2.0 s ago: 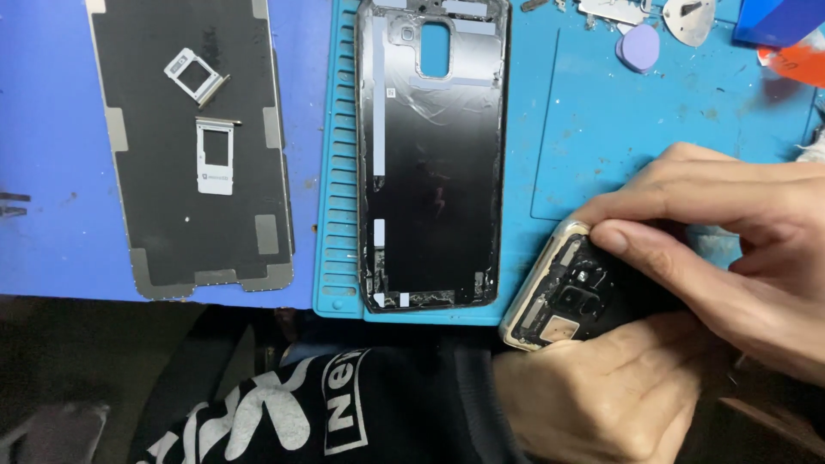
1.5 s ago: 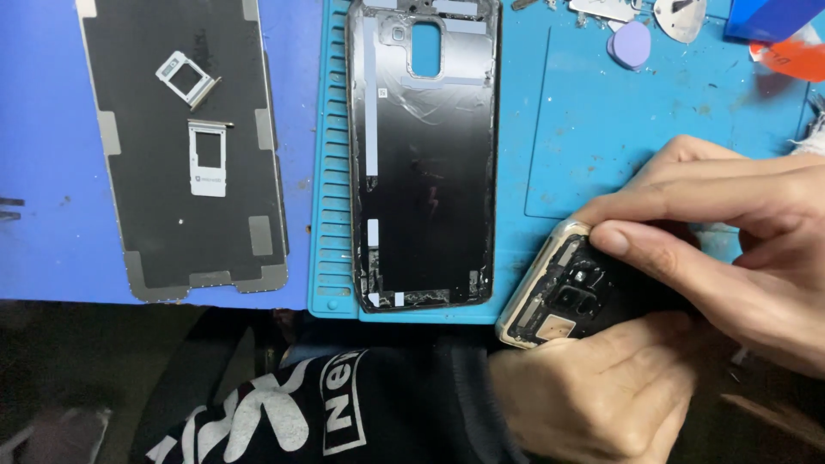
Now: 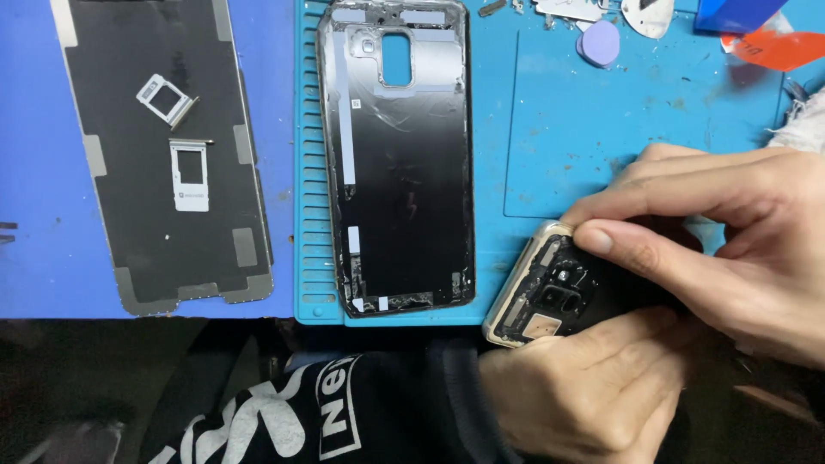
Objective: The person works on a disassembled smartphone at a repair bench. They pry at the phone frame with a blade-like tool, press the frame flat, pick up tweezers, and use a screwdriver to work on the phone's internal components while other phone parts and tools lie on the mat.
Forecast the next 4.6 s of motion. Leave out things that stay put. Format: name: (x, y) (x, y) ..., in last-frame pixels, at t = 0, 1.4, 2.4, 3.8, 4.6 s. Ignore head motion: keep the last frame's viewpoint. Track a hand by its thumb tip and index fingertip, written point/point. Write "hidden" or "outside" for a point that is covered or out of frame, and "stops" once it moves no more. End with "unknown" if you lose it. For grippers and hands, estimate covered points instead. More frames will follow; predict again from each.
right hand: (593, 243)/(569, 238) (604, 248)/(572, 243) (607, 252)/(576, 237) (624, 266)/(592, 249) (612, 262)/(590, 250)

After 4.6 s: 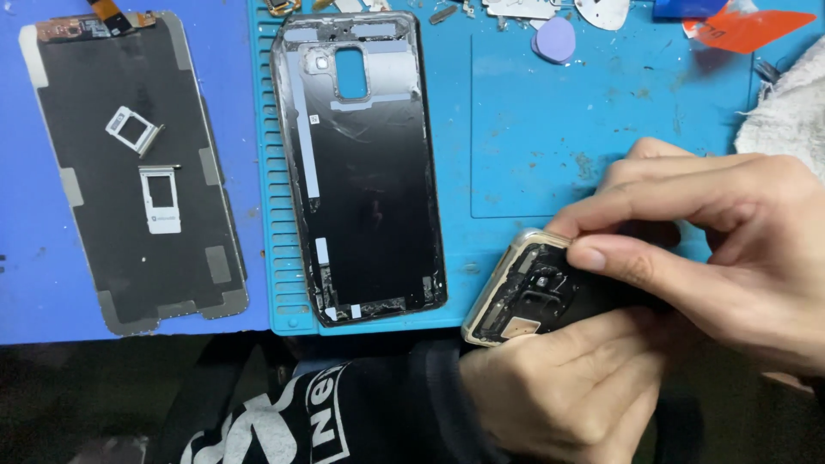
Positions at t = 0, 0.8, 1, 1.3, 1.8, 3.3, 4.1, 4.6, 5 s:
gold-framed opened smartphone: (575, 304) (582, 305) (582, 305) (579, 304) (577, 305) (591, 305) (595, 307) (605, 307) (601, 303)
left hand: (651, 369)/(668, 334) (656, 372)/(671, 345) (657, 373)/(672, 342) (660, 367)/(674, 338) (655, 367)/(670, 336) (680, 374)/(685, 354) (677, 387)/(696, 359) (682, 387)/(692, 361) (684, 387)/(705, 360)
right hand: (579, 263)/(558, 252) (565, 251)/(566, 257) (595, 262)/(562, 256) (569, 255)/(565, 257) (573, 246)/(566, 251) (629, 256)/(600, 237) (631, 274)/(639, 253) (700, 266)/(684, 222) (651, 257)/(654, 261)

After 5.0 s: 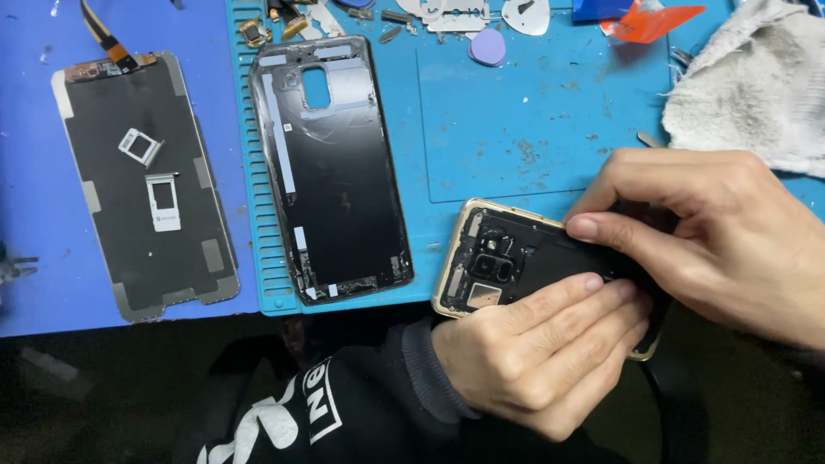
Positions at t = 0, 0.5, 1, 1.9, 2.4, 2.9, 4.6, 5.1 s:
gold-framed opened smartphone: (548, 277) (584, 297) (554, 277) (538, 258) (540, 249) (545, 257) (566, 239) (563, 241)
white cleaning cloth: (753, 90) (753, 90) (753, 90) (753, 90) outside outside outside outside
black precision screwdriver: hidden hidden hidden hidden hidden hidden (804, 170) (806, 190)
left hand: (621, 341)/(636, 314) (666, 362)/(669, 349) (550, 341)/(558, 357) (528, 334)/(540, 325) (531, 319)/(544, 314) (538, 330)/(559, 320) (556, 316)/(571, 295) (550, 322)/(566, 301)
right hand: (589, 233)/(593, 237) (671, 179)/(645, 151) (742, 230)/(733, 186) (779, 148)/(764, 130) unknown

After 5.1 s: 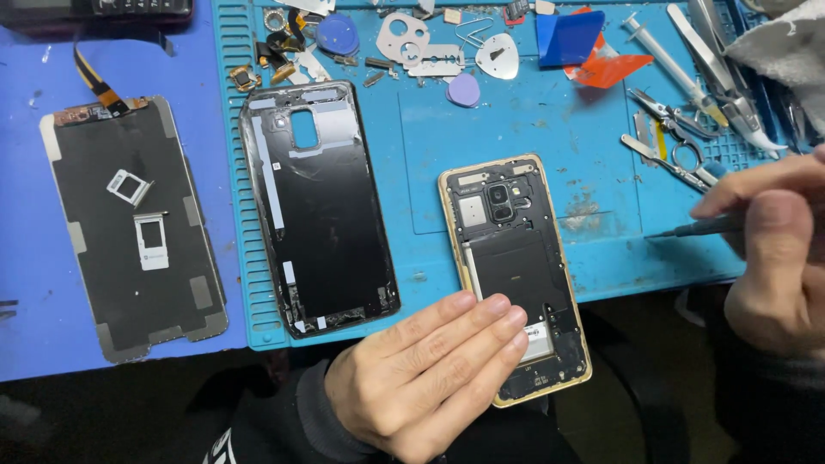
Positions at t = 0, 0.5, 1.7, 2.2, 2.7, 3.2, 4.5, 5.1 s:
gold-framed opened smartphone: (514, 280) (515, 281) (552, 303) (559, 308) (539, 293) (541, 299) (543, 310) (521, 269)
black precision screwdriver: (735, 223) (708, 192) (628, 199) (624, 197) (626, 190) (649, 145) (681, 164) hidden
left hand: (508, 357)/(520, 336) (497, 370)/(509, 353) (653, 207)/(593, 208) (625, 215)/(611, 169) (543, 217)/(547, 209) (539, 196)/(536, 215) (540, 201)/(536, 218) (453, 181)/(470, 186)
right hand: (773, 183)/(732, 192) (668, 180)/(740, 146) (620, 183)/(674, 173) (625, 167)/(688, 139) (646, 178)/(666, 156) (663, 148)/(695, 87) (767, 147)/(716, 108) unknown

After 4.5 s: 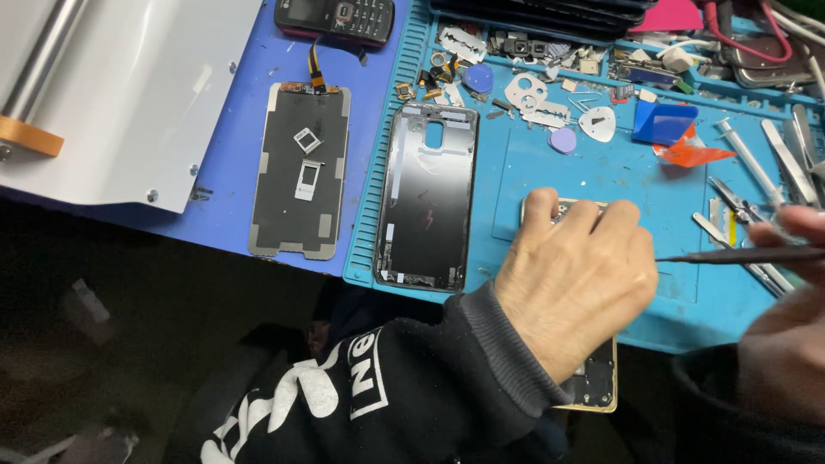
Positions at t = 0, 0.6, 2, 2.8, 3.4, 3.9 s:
gold-framed opened smartphone: (596, 354) (582, 313) stops
black precision screwdriver: (754, 255) hidden (658, 260) (746, 149) (698, 230) (659, 227)
left hand: (616, 251)/(610, 264) (552, 210)/(565, 216) (378, 260)/(390, 276) (383, 256)/(393, 250) (532, 279)/(538, 247) (580, 253)/(593, 203)

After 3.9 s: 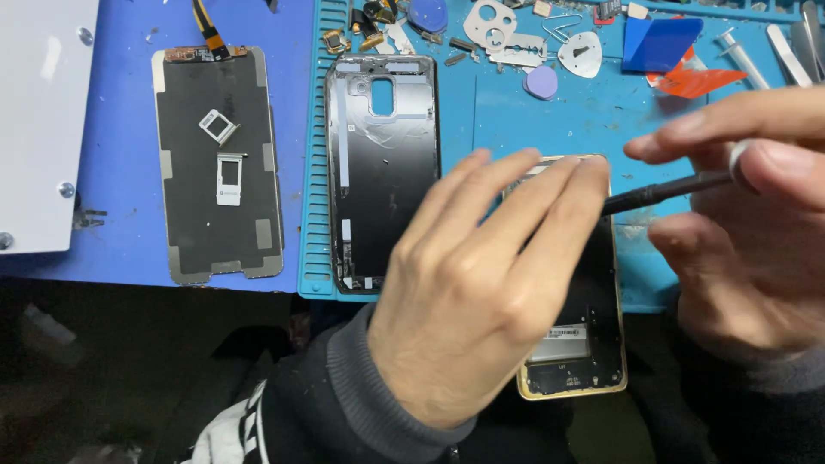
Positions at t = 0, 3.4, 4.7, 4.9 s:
gold-framed opened smartphone: (574, 284) (557, 286) (568, 283) (564, 286)
black precision screwdriver: (677, 188) hidden (678, 229) (677, 213)
left hand: (576, 230)/(593, 165) (483, 240)/(552, 181) (509, 224)/(541, 187) (513, 237)/(526, 229)

